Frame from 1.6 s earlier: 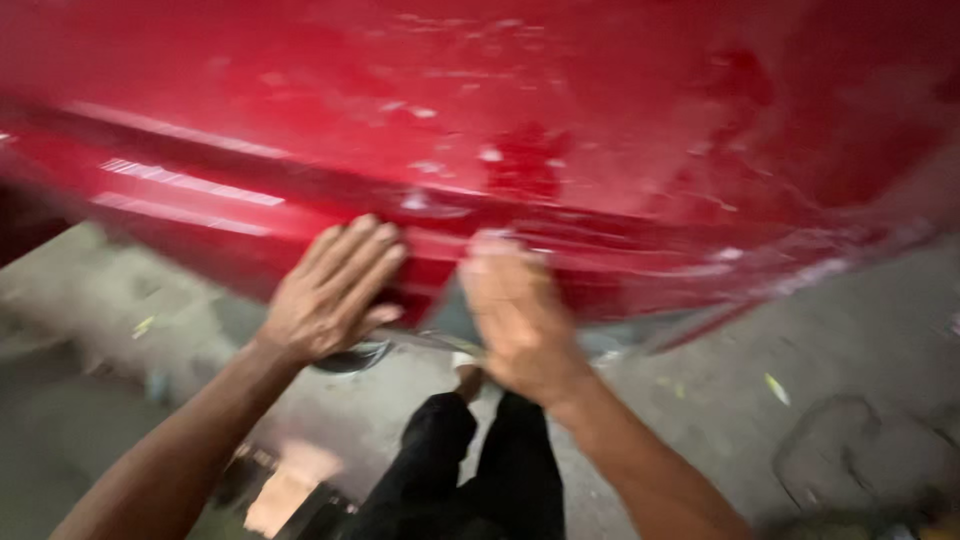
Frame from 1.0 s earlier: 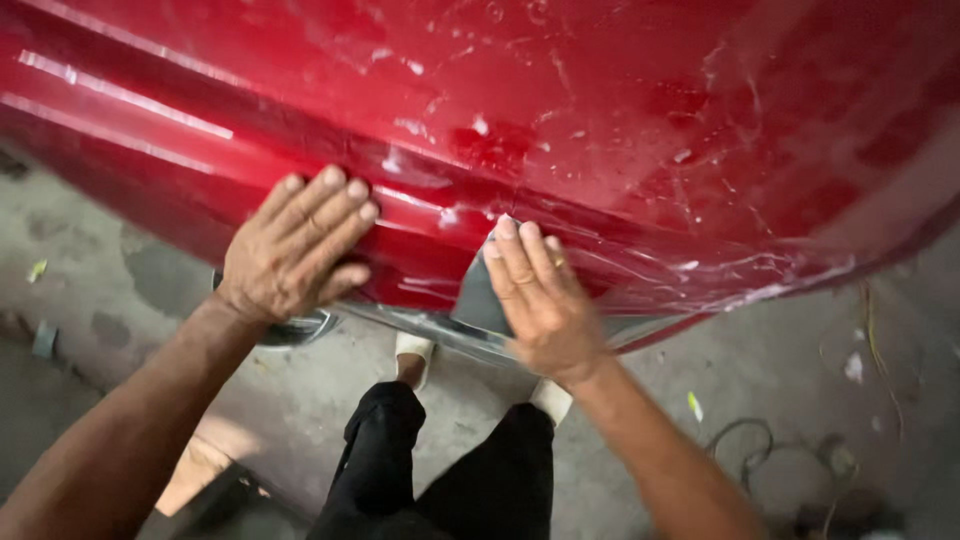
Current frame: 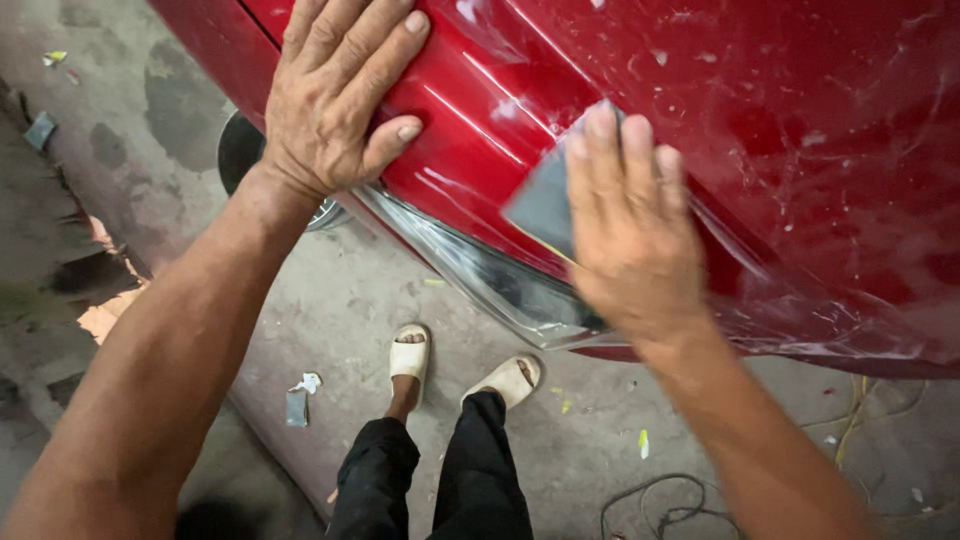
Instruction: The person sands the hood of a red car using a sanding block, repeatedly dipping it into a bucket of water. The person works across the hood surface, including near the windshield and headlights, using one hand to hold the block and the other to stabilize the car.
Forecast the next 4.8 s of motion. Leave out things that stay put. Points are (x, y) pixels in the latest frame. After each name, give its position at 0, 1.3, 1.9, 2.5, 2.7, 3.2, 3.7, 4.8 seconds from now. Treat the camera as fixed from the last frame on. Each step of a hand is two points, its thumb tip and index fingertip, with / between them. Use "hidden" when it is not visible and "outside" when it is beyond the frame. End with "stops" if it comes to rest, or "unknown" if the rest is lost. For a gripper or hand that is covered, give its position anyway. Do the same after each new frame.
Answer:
gray and yellow sanding block: (564, 195) (750, 261) (683, 183) (824, 179) (885, 191) (945, 236) outside outside
left hand: (421, 112)/(416, 8) (467, 148)/(458, 39) (524, 112)/outside (569, 78)/outside (597, 72)/outside (722, 66)/outside outside/(931, 187) outside/(956, 524)
right hand: (610, 218)/(603, 157) (770, 292)/(810, 230) (734, 207)/(744, 122) (811, 227)/(885, 103) (909, 203)/(934, 97) outside/(944, 166) outside outside/(936, 344)

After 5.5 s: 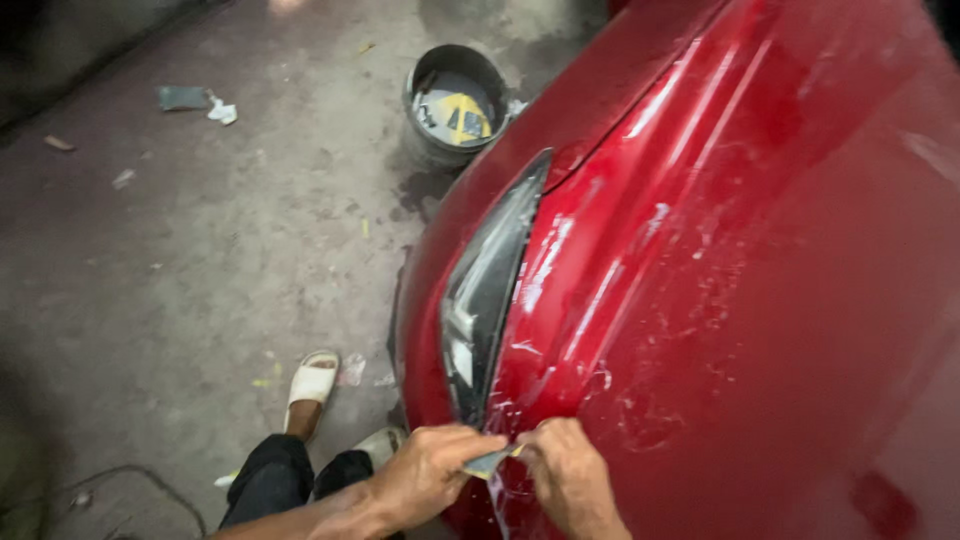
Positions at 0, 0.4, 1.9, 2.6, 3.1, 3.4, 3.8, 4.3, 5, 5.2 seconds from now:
gray and yellow sanding block: (489, 461) (482, 402) (525, 317) (520, 319) (562, 231) (571, 216) (591, 187) (644, 144) (632, 160) (705, 80)
left hand: (477, 462)/(504, 435) (473, 411)/(493, 389) (504, 355)/(509, 308) (511, 326)/(515, 283) (559, 260)/(554, 212) (571, 228)/(570, 186) (587, 205)/(589, 162) (627, 175)/(629, 138) (624, 175)/(632, 132) (701, 94)/(699, 63)
right hand: (525, 455)/(525, 443) (514, 397)/(519, 385) (616, 322)/(644, 295) (615, 327)/(646, 302) (625, 338)/(654, 313) (627, 340)/(658, 311) (627, 343)/(661, 315) (631, 350)/(664, 322) (625, 362)/(658, 333) (625, 365)/(659, 337)

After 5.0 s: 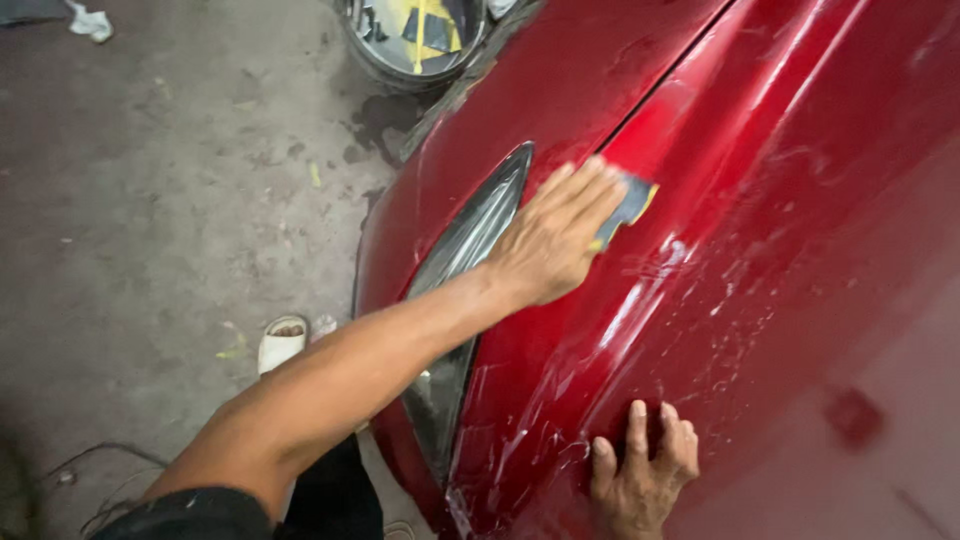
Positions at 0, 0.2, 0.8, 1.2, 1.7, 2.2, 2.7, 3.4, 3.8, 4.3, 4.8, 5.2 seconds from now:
gray and yellow sanding block: (624, 207) (735, 88) (746, 77) (807, 15) (823, 13) (783, 67) (740, 131) (558, 354) (587, 291) (541, 411) (553, 388) (525, 458)
left hand: (613, 226)/(627, 169) (726, 110)/(730, 58) (720, 106)/(740, 53) (781, 45)/outside (789, 44)/(797, 15) (754, 106)/(760, 56) (711, 172)/(723, 115) (541, 355)/(566, 309) (564, 333)/(577, 278) (519, 440)/(523, 405) (547, 410)/(536, 377) (508, 477)/(507, 447)
right hand: (599, 437)/(638, 405) (599, 440)/(638, 408) (600, 443)/(637, 413) (602, 443)/(639, 414) (607, 451)/(640, 424) (605, 457)/(641, 427) (610, 463)/(647, 434) (611, 460)/(648, 429) (615, 447)/(654, 414) (629, 432)/(665, 408) (629, 440)/(668, 413) (634, 441)/(671, 414)

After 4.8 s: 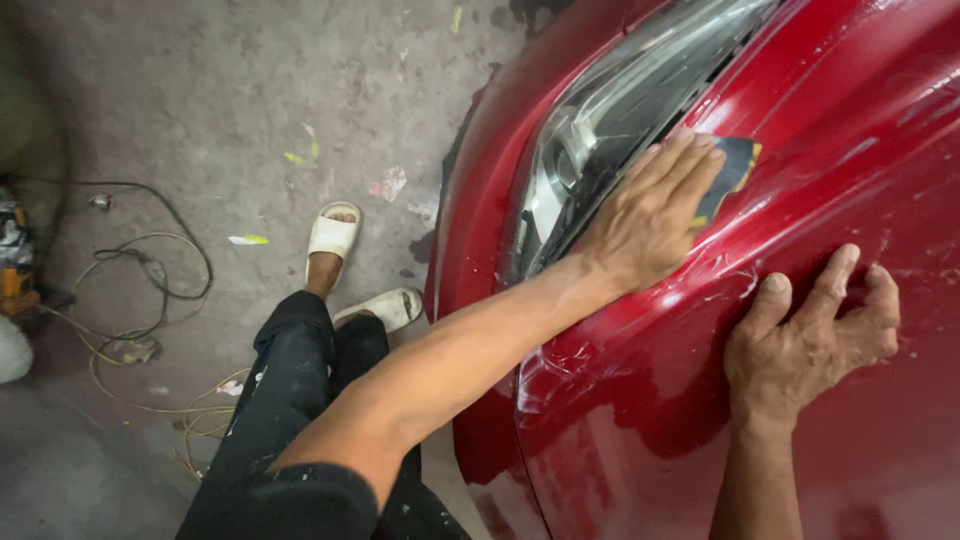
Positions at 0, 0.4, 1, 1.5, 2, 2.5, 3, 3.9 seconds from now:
gray and yellow sanding block: (720, 175) (633, 263) (652, 276) (620, 301) (592, 327) (559, 364) (565, 325) (609, 287)
left hand: (688, 214)/(709, 151) (596, 285)/(621, 239) (611, 299)/(649, 254) (590, 324)/(625, 263) (571, 317)/(616, 281) (543, 355)/(577, 306) (531, 357)/(548, 304) (587, 299)/(608, 255)
right hand: (775, 282)/(848, 259) (780, 286)/(848, 264) (788, 301)/(848, 269) (764, 297)/(827, 272) (757, 304)/(818, 275) (758, 295)/(824, 272) (763, 287)/(839, 267) (762, 279)/(840, 261)

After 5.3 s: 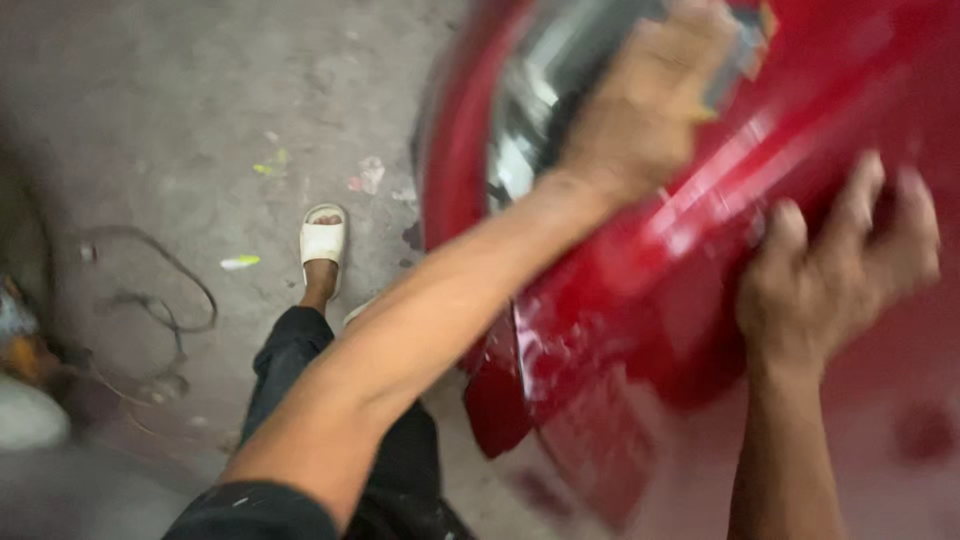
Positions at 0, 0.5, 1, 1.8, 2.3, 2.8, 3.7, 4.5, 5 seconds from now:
gray and yellow sanding block: (732, 57) (662, 134) (599, 205) (635, 305) (552, 370) (543, 325) (598, 244) (594, 271) (626, 241)

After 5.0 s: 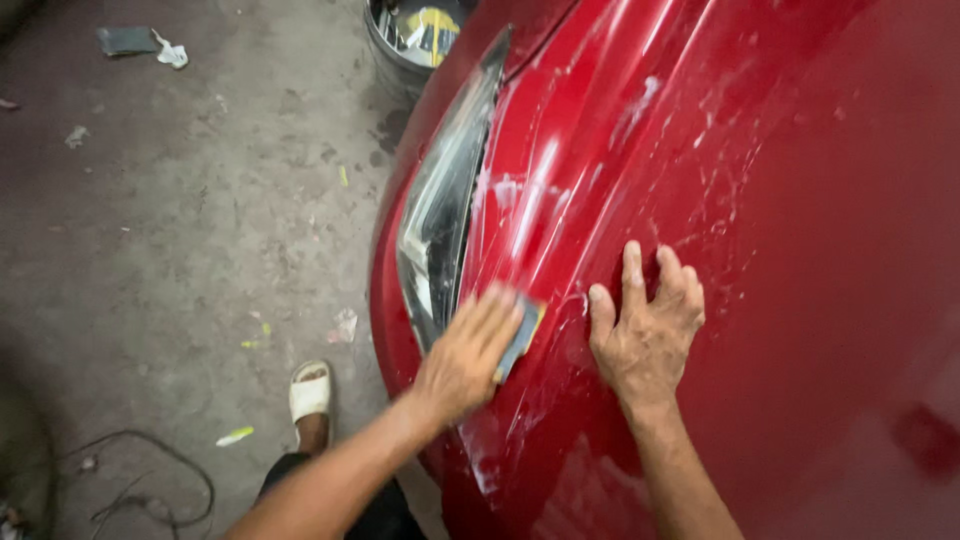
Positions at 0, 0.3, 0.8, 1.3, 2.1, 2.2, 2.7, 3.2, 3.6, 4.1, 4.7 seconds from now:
gray and yellow sanding block: (518, 334) (567, 245) (570, 300) (552, 308) (575, 153) (598, 97) outside outside (614, 36) outside outside
left hand: (510, 339)/(526, 281) (542, 281)/(558, 227) (558, 312)/(562, 263) (549, 303)/(558, 254) (548, 177)/(572, 126) (579, 125)/(596, 69) outside (615, 34)/outside (586, 64)/(605, 8) (629, 0)/outside outside
right hand: (594, 288)/(632, 250) (594, 287)/(634, 249) (594, 286)/(634, 248) (593, 284)/(631, 248) (588, 284)/(626, 246) (588, 286)/(626, 248) (584, 297)/(619, 264) (581, 304)/(618, 272) (580, 309)/(617, 280) (579, 323)/(613, 300) (571, 308)/(599, 262)

